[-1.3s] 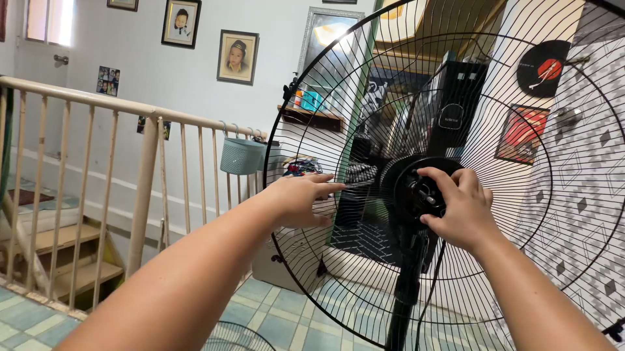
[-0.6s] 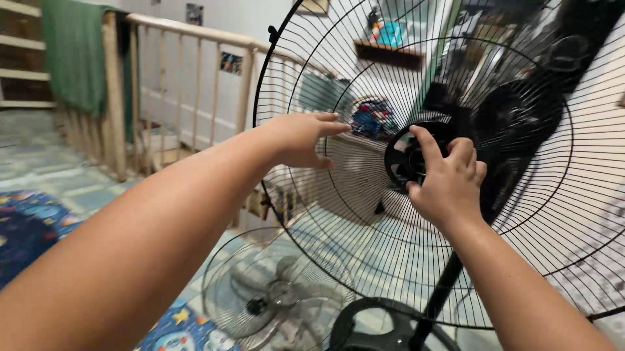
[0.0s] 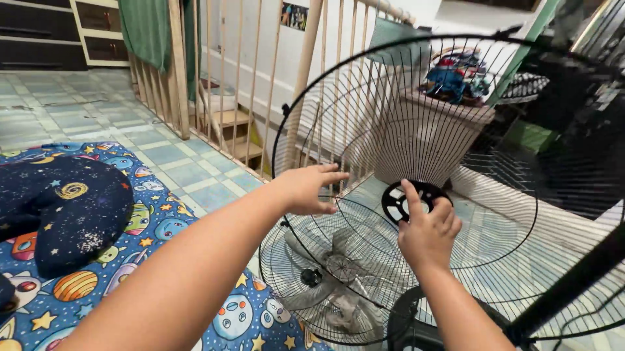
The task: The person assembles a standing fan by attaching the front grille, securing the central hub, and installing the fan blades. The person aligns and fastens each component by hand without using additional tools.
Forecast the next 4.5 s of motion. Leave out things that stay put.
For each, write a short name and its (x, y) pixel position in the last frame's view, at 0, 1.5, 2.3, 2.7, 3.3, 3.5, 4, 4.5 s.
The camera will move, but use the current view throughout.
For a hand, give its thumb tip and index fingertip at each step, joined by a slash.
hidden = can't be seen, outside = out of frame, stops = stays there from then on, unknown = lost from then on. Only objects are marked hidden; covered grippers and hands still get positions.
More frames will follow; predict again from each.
black wire rear fan grille: (415, 205) (410, 215) (420, 231) (420, 235) (419, 223) (424, 215) (496, 189) outside
black plastic lock nut ring: (311, 277) (319, 273) (315, 261) (303, 257) (309, 214) (322, 204) (388, 166) outside
left hand: (332, 213)/(348, 173) (318, 273)/(323, 265) (307, 277)/(310, 276) (294, 263)/(298, 258) (299, 229)/(307, 215) (313, 220)/(319, 205) (372, 196)/(400, 178) (558, 143)/(597, 119)
right hand: (401, 224)/(406, 183) (401, 230)/(405, 199) (410, 247)/(416, 212) (409, 252)/(415, 217) (413, 239)/(411, 203) (418, 231)/(416, 192) (482, 212)/(488, 160) outside

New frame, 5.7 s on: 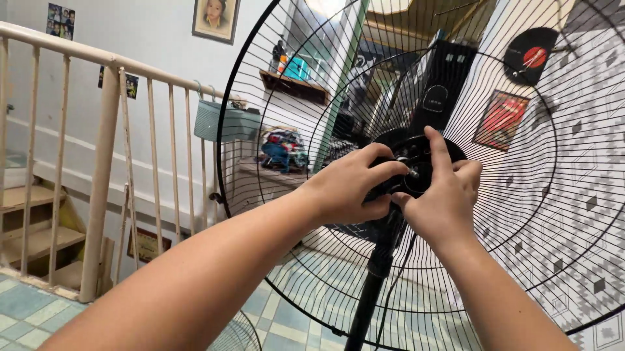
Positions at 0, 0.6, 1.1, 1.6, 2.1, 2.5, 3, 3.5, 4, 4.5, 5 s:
black wire rear fan grille: (420, 164) (347, 269) outside outside outside outside outside stops
black plastic lock nut ring: (387, 177) (303, 280) outside outside outside outside outside hidden hidden hidden hidden
left hand: (387, 204)/(404, 169) (301, 309)/(323, 278) outside outside outside outside outside outside outside outside outside
right hand: (392, 197)/(432, 130) (325, 288)/(351, 230) outside/(330, 340) outside outside outside outside outside outside outside outside

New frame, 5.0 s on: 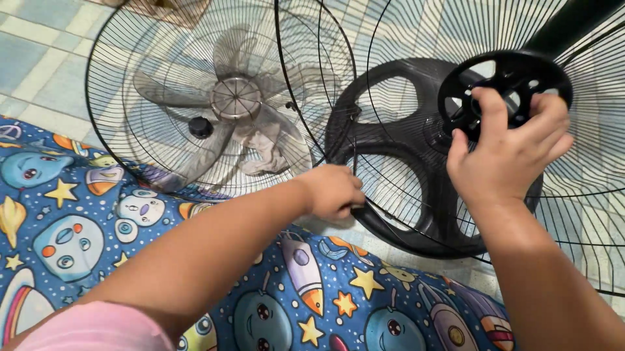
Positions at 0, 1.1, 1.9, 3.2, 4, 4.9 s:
black wire rear fan grille: (504, 93) outside hidden hidden hidden hidden
left hand: (346, 211)/(353, 205) outside unknown

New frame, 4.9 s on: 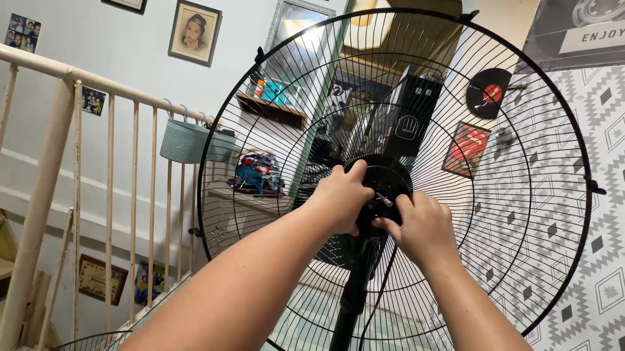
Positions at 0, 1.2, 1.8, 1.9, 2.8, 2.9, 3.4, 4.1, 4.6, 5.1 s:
left hand: (349, 234)/(364, 201) (350, 225)/(374, 161) (352, 222)/(372, 158) (352, 223)/(372, 159) (362, 221)/(371, 161) (358, 219)/(375, 159) (359, 227)/(377, 165) (335, 206)/(369, 161) (382, 187)/(386, 174) (393, 207)/(390, 183)
right hand: (378, 223)/(402, 209) (375, 213)/(396, 194) (379, 213)/(401, 196) (381, 213)/(399, 192) (365, 200)/(372, 178) (365, 200)/(373, 180) (368, 194)/(372, 192) (359, 210)/(368, 186) (371, 211)/(378, 190) (379, 213)/(384, 193)

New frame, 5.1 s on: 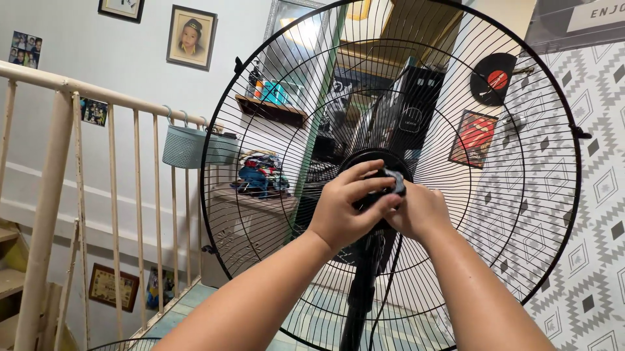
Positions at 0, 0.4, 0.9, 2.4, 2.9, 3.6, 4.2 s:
left hand: (397, 203)/(392, 178) (381, 216)/(383, 177) (378, 207)/(388, 173) (379, 204)/(389, 169) (381, 207)/(391, 164) (380, 207)/(385, 167) (381, 209)/(385, 168)
right hand: (384, 209)/(388, 188) (395, 214)/(378, 173) (398, 196)/(385, 176) (400, 185)/(401, 180) (396, 197)/(398, 196) (388, 187)/(392, 183) (389, 187)/(391, 184)

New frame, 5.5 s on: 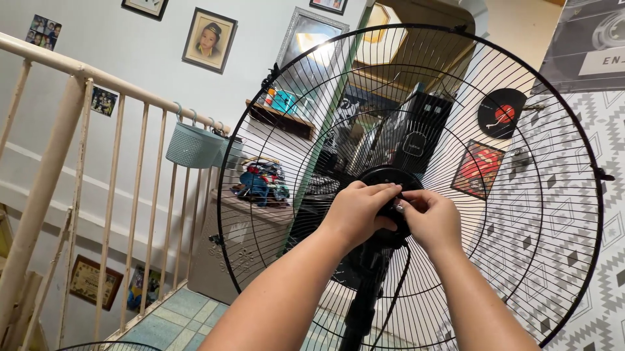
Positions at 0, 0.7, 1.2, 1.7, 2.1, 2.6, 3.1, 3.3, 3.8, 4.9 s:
left hand: (389, 227)/(399, 187) (389, 222)/(392, 185) (386, 221)/(380, 176) (381, 216)/(378, 185) (366, 218)/(376, 186) (368, 218)/(376, 189) (368, 225)/(379, 191) (370, 227)/(382, 189) (372, 235)/(379, 189) (365, 234)/(379, 185)
right hand: (399, 202)/(402, 199) (395, 224)/(395, 187) (396, 226)/(391, 183) (389, 221)/(397, 188) (376, 218)/(404, 197) (380, 220)/(382, 185) (386, 224)/(397, 183) (389, 228)/(400, 189) (383, 222)/(401, 192) (378, 217)/(407, 202)

